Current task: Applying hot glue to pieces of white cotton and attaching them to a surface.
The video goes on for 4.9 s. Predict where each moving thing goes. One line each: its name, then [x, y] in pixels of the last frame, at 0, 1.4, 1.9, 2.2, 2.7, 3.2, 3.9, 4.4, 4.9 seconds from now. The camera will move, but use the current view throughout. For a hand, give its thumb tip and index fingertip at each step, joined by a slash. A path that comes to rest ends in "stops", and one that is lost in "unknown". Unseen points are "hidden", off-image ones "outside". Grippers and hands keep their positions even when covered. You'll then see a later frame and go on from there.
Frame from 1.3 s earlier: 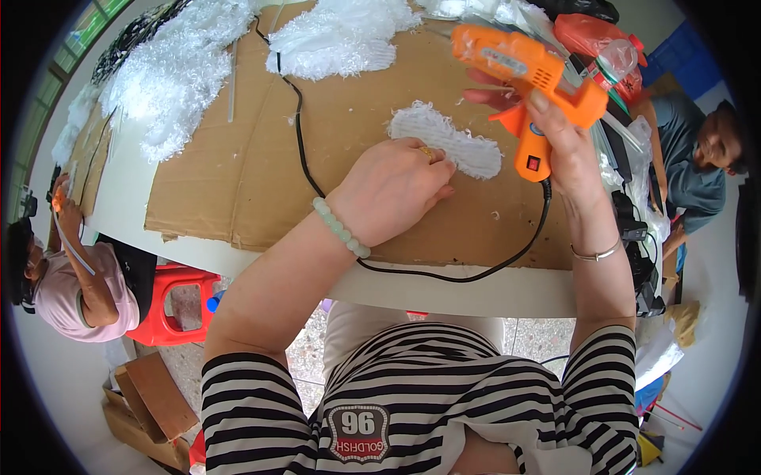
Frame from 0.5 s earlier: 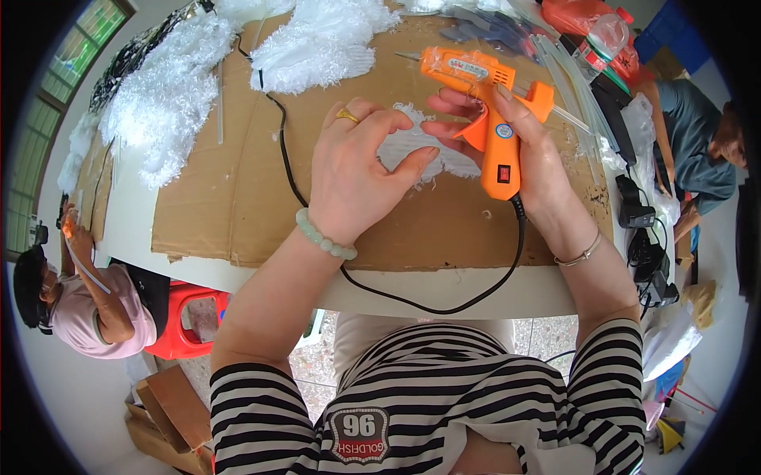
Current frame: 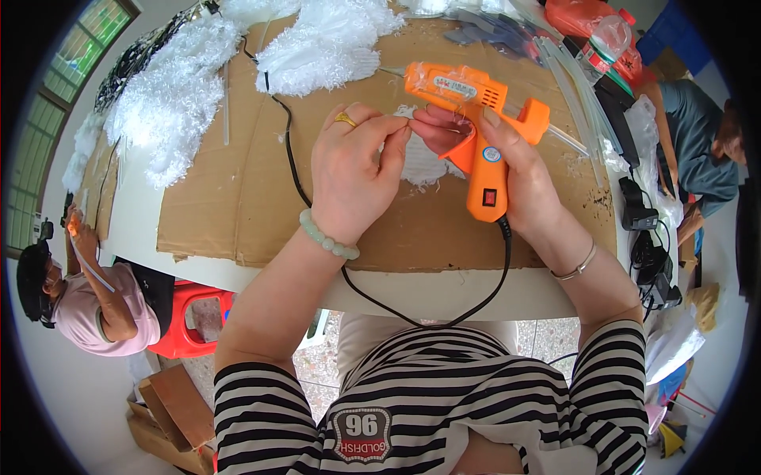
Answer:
orange hot glue gun: [483, 109] [492, 91] [481, 118] [481, 117] [477, 125] [469, 120] [466, 127] [467, 132] [467, 123]
left hand: [405, 134]/[401, 129] [184, 203]/[192, 189] [240, 184]/[249, 163] [351, 128]/[349, 115] [377, 118]/[377, 121] stops
right hand: [491, 108]/[442, 98] [499, 87]/[449, 73] [455, 123]/[440, 123] [460, 127]/[448, 122] [460, 145]/[458, 136] [451, 135]/[450, 132] [446, 143]/[448, 139] [445, 151]/[451, 148] [446, 138]/[451, 138]

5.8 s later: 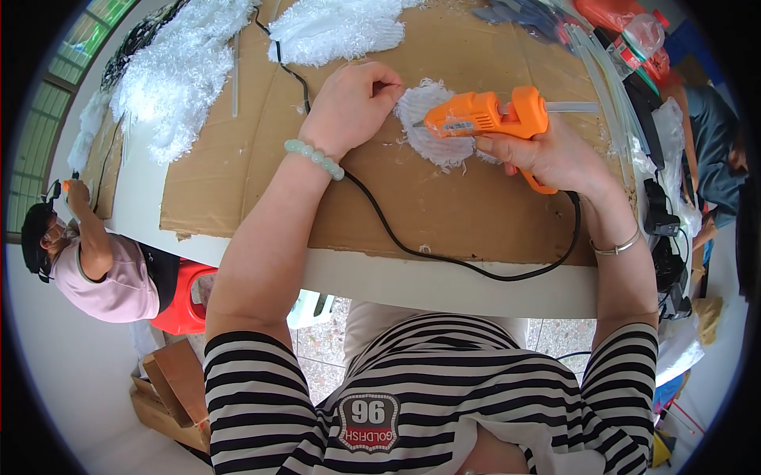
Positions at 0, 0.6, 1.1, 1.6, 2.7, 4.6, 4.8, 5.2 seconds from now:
orange hot glue gun: [503, 121] [535, 98] [548, 78] [547, 71] [531, 80] [499, 120] [498, 121] [494, 115]
left hand: [396, 90]/[393, 90] [374, 83]/[381, 82] [401, 97]/[405, 92] [393, 110]/[390, 103] [404, 103]/[411, 100] [393, 124]/[394, 119] stops
right hand: [478, 143]/[485, 137] [519, 116]/[508, 112] [533, 83]/[523, 96] [544, 54]/[522, 76] [528, 61]/[499, 78] [479, 143]/[483, 131] [482, 144]/[487, 136] [476, 136]/[482, 131]

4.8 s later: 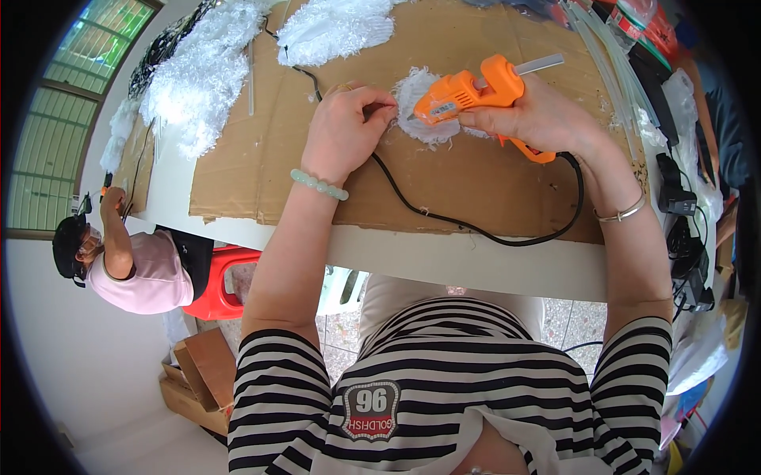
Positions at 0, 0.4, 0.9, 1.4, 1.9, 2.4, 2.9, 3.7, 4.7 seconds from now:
orange hot glue gun: [482, 97] [477, 92] [487, 100] [530, 71] [574, 45] [538, 64] [526, 77] [539, 112] [529, 119]
left hand: [389, 111]/[389, 107] [389, 111]/[389, 108] [391, 115]/[392, 109] [400, 123]/[400, 115] [391, 99]/[378, 104] [376, 121]/[373, 109] [399, 150]/[397, 141] [430, 154]/[437, 136] [425, 156]/[433, 121]
right hand: [466, 120]/[475, 114] [459, 113]/[470, 110] [471, 125]/[478, 116] [518, 77]/[521, 95] [570, 34]/[559, 63] [533, 55]/[518, 81] [509, 83]/[508, 100] [520, 135]/[520, 122] [513, 146]/[512, 128]

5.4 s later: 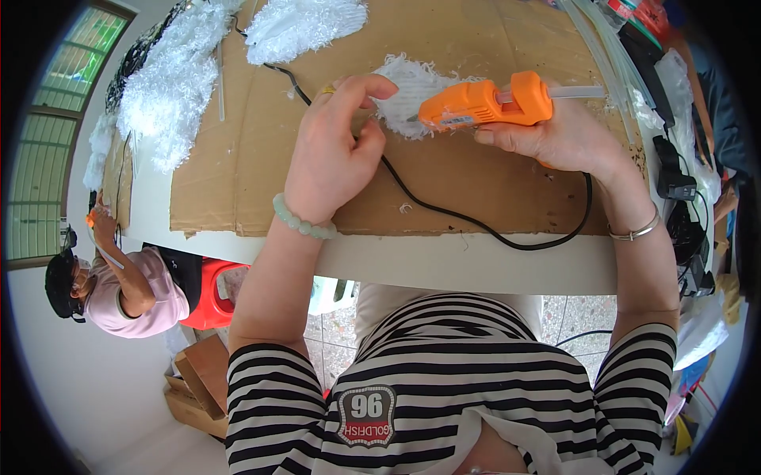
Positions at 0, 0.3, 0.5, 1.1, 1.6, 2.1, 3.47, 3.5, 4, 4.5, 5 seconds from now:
orange hot glue gun: [502, 107] [484, 108] [477, 107] [531, 94] [522, 97] [570, 66] [539, 65] stops
left hand: [366, 123]/[386, 92] [350, 107]/[362, 76] [351, 107]/[364, 76] [358, 112]/[363, 83] [399, 144]/[395, 112] [412, 141]/[399, 106] [428, 148]/[433, 120] [428, 142]/[434, 115] [349, 135]/[356, 118] [397, 162]/[403, 126] [400, 131]/[396, 108]
right hand: [482, 140]/[485, 114] [466, 144]/[479, 119] [460, 142]/[472, 117] [509, 122]/[510, 102] [507, 128]/[506, 107] [551, 73]/[534, 67] [532, 50]/[506, 59] [532, 49]/[506, 59] [529, 49]/[507, 68] [527, 51]/[507, 70] [526, 51]/[500, 65]

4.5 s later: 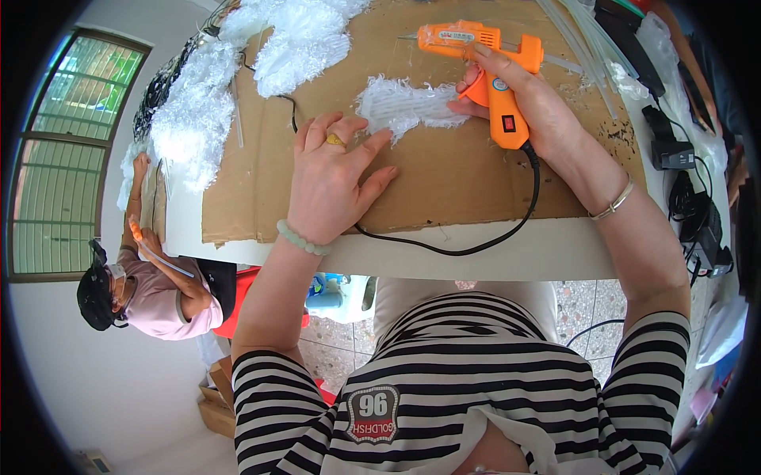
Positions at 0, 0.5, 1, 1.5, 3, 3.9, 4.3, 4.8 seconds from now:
orange hot glue gun: [493, 62] [493, 63] [491, 62] [490, 64] [497, 60] [516, 39] [517, 45] [498, 53]
white fluffy cotton piece: [411, 106] [411, 106] [411, 106] [411, 106] [419, 100] [412, 92] [426, 120] [415, 118]
left hand: [385, 170]/[385, 138] [379, 143]/[374, 123] [290, 115]/[290, 113] [368, 137]/[361, 124] [370, 94]/[370, 90] [353, 67]/[363, 62] [397, 103]/[399, 91] [382, 151]/[388, 114]
right hand: [479, 50]/[468, 71] [478, 49]/[462, 68] [477, 49]/[461, 67] [477, 50]/[465, 74] [484, 51]/[466, 63] [509, 25]/[492, 48] [507, 39]/[489, 47] [489, 49]/[469, 57]

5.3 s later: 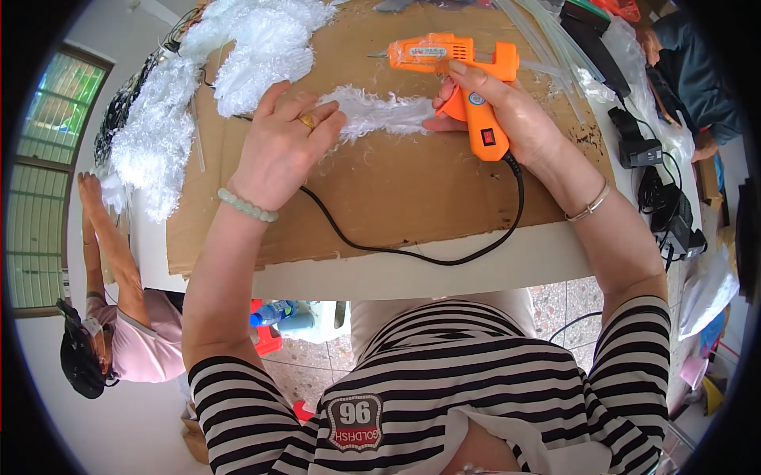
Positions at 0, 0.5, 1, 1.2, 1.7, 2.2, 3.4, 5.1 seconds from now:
orange hot glue gun: [467, 72] [463, 75] [476, 59] [497, 38] [568, 44] [532, 104] [518, 112] [513, 127]
left hand: [319, 130]/[336, 115] [316, 134]/[335, 113] [325, 152]/[350, 125] [335, 155]/[350, 126] [373, 144]/[342, 126] [419, 143]/[404, 126] [407, 147]/[410, 132] [393, 117]/[399, 113]
right hand: [454, 65]/[434, 71] [451, 68]/[431, 76] [471, 48]/[443, 55] [501, 25]/[471, 46] [576, 59]/[539, 60] [504, 124]/[510, 110] [492, 131]/[504, 126] [487, 152]/[500, 142]

